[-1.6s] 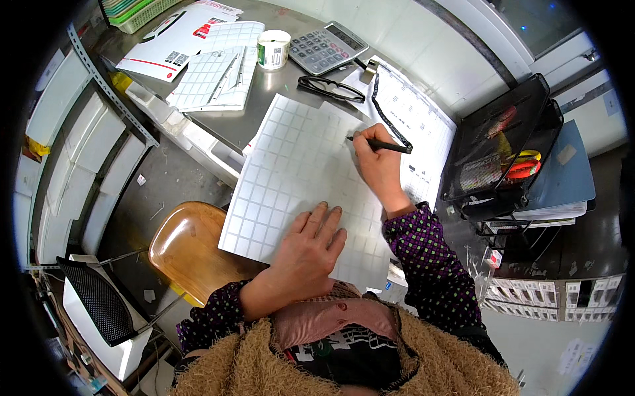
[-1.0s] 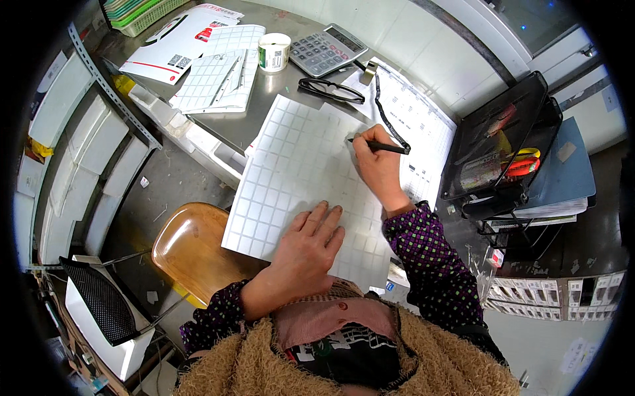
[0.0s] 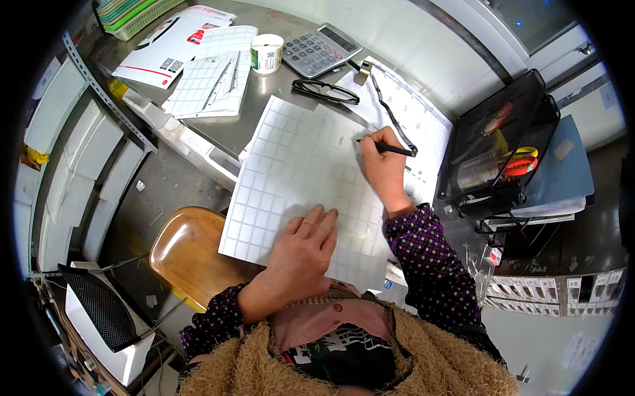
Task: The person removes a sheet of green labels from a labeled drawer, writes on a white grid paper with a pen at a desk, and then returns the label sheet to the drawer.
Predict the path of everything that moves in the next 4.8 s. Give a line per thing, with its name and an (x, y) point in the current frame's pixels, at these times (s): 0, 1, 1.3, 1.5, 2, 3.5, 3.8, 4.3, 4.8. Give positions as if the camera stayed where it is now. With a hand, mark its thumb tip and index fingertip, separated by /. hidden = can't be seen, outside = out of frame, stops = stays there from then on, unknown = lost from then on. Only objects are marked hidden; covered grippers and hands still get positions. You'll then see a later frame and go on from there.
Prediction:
black pen with coiled cord: (387, 148) (381, 149) (382, 149) (384, 148) (384, 150) hidden hidden hidden (396, 123)
white-backed grid label sheet: (308, 189) (308, 189) (308, 189) (308, 189) (308, 189) (349, 191) (333, 204) (323, 209) (310, 221)
left hand: (322, 273)/(331, 232) (320, 269)/(331, 232) (319, 269)/(330, 232) (318, 268)/(331, 232) (320, 269)/(330, 231) (253, 201)/(243, 182) (246, 211)/(222, 163) (225, 230)/(214, 200) (221, 260)/(209, 239)
right hand: (365, 138)/(370, 146) (359, 142)/(365, 149) (361, 141)/(368, 149) (364, 140)/(371, 149) (360, 143)/(368, 152) (406, 205)/(398, 194) (415, 207)/(419, 170) (418, 222)/(426, 190) (417, 243)/(428, 232)

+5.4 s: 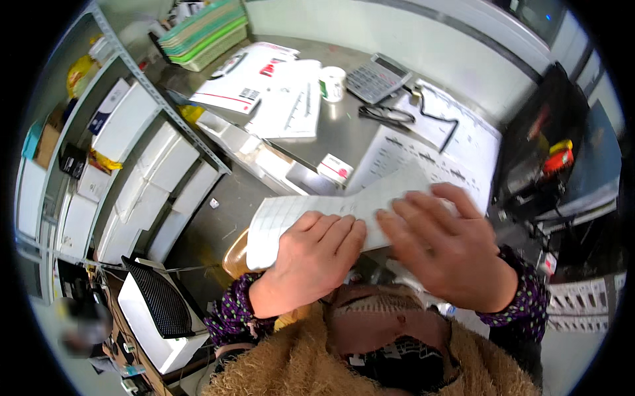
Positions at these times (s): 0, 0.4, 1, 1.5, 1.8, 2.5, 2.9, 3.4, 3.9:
white-backed grid label sheet: (342, 213) (380, 241) (378, 263) (262, 73) (286, 106) (295, 110) stops
left hand: (347, 257)/(361, 226) (311, 262)/(319, 237) (334, 292)/(359, 249) (226, 110)/(251, 76) (263, 136)/(276, 112) (354, 182)/(356, 168) (354, 181)/(355, 167) (371, 187)/(386, 162) outside/(530, 384)
right hand: (409, 251)/(403, 230) (458, 263)/(453, 243) (409, 300)/(396, 274) (480, 185)/(481, 185) (465, 192)/(466, 184) (464, 181)/(475, 195) (466, 181)/(476, 193) (460, 183)/(469, 191) (456, 181)/(463, 187)

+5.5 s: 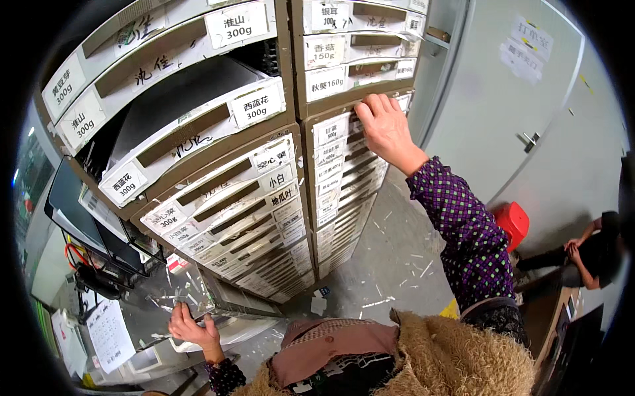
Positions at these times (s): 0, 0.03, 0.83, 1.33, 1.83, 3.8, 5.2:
shallow white labeled drawer: (365, 117) (365, 117) (388, 177) (388, 177) (388, 177) (388, 177) hidden
green label sheet with white backing: hidden hidden (390, 144) (388, 145) (396, 108) (82, 173) (107, 372)
green label sheet with white backing: hidden hidden hidden hidden (388, 155) hidden (106, 341)
left hand: (202, 313)/(179, 303) (201, 312)/(178, 301) (357, 222)/(324, 187) (394, 201)/(387, 156) (366, 125)/(366, 117) unknown
right hand: (369, 122)/(362, 113) (368, 119)/(363, 111) (449, 179)/(438, 164) (430, 160)/(423, 154) (428, 171)/(418, 155) (391, 146)/(391, 137) (92, 340)/(93, 340)

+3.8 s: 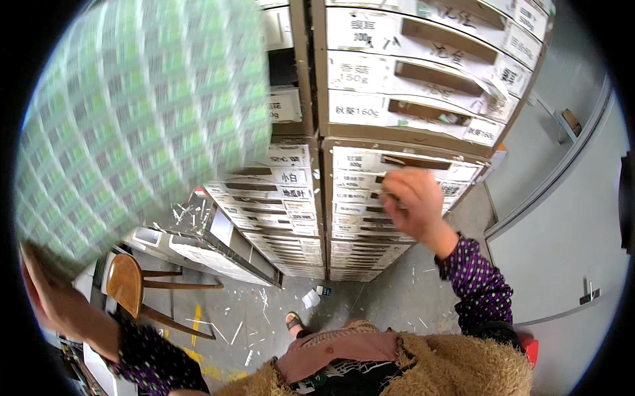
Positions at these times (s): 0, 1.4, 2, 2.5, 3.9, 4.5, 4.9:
black pen with coiled cord: hidden (120, 182) (142, 170) (117, 198) (123, 203) (119, 230) (118, 223)
green label sheet with white backing: (149, 119) (110, 231) (132, 218) (125, 221) (128, 222) (119, 219) (117, 211)
right hand: (386, 196)/(385, 188) (113, 206)/(114, 206) (144, 166)/(149, 169) (120, 203)/(121, 202) (126, 207)/(126, 206) (127, 240)/(119, 230) (125, 227)/(119, 224)

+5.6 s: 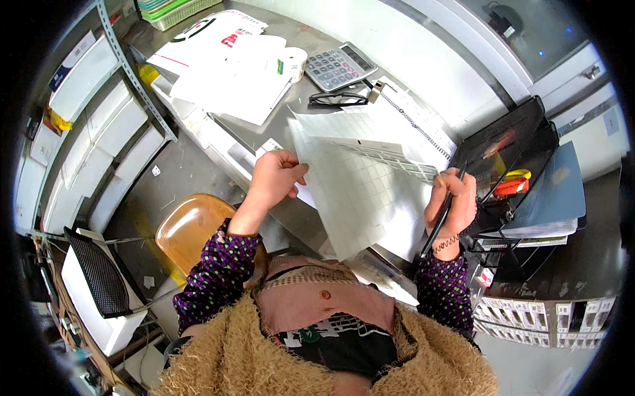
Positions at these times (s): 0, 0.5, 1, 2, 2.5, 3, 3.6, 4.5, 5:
black pen with coiled cord: (443, 214) (368, 230) (510, 162) (382, 158) (385, 172) (386, 171) (434, 154) (421, 139) (421, 139)
green label sheet with white backing: (382, 153) (344, 162) hidden hidden hidden hidden hidden hidden (362, 111)
green label sheet with white backing: (352, 193) (162, 96) (360, 171) (334, 174) (334, 174) (334, 174) (347, 173) (343, 173) (343, 102)
left hand: (306, 164)/(301, 171) (77, 104)/(82, 88) (269, 99)/(273, 106) (294, 143)/(289, 142) (296, 142)/(289, 143) (296, 143)/(291, 142) (294, 142)/(289, 141) (289, 140)/(279, 126) (258, 129)/(199, 64)
right hand: (436, 177)/(442, 175) (353, 221)/(356, 207) (512, 125)/(496, 108) (361, 157)/(361, 156) (361, 168)/(360, 167) (363, 168)/(364, 167) (429, 141)/(418, 149) (393, 155)/(407, 145) (419, 146)/(433, 121)

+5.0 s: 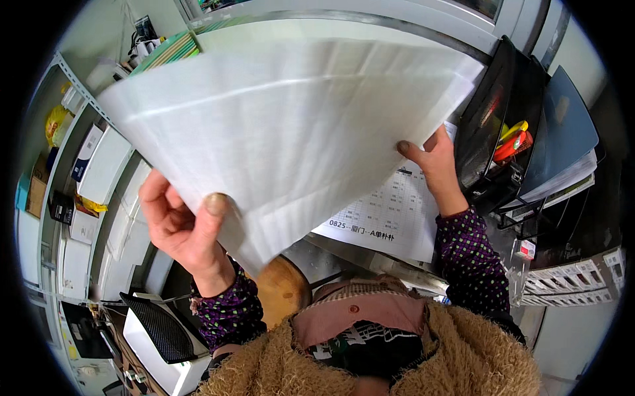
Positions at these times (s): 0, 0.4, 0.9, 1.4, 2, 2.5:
green label sheet with white backing: (303, 144) (330, 149) (356, 213) (365, 216) hidden hidden
green label sheet with white backing: (296, 139) (325, 147) (356, 216) (364, 228) (376, 189) (356, 172)
left hand: (220, 191)/(174, 159) (245, 175)/(238, 165) (289, 225)/(285, 208) (304, 238)/(303, 228) (350, 226)/(357, 198) (354, 206)/(363, 189)
right hand: (400, 144)/(409, 114) (396, 158)/(394, 148) (433, 203)/(432, 187) (425, 236)/(422, 224) (426, 206)/(433, 190) (393, 196)/(389, 172)

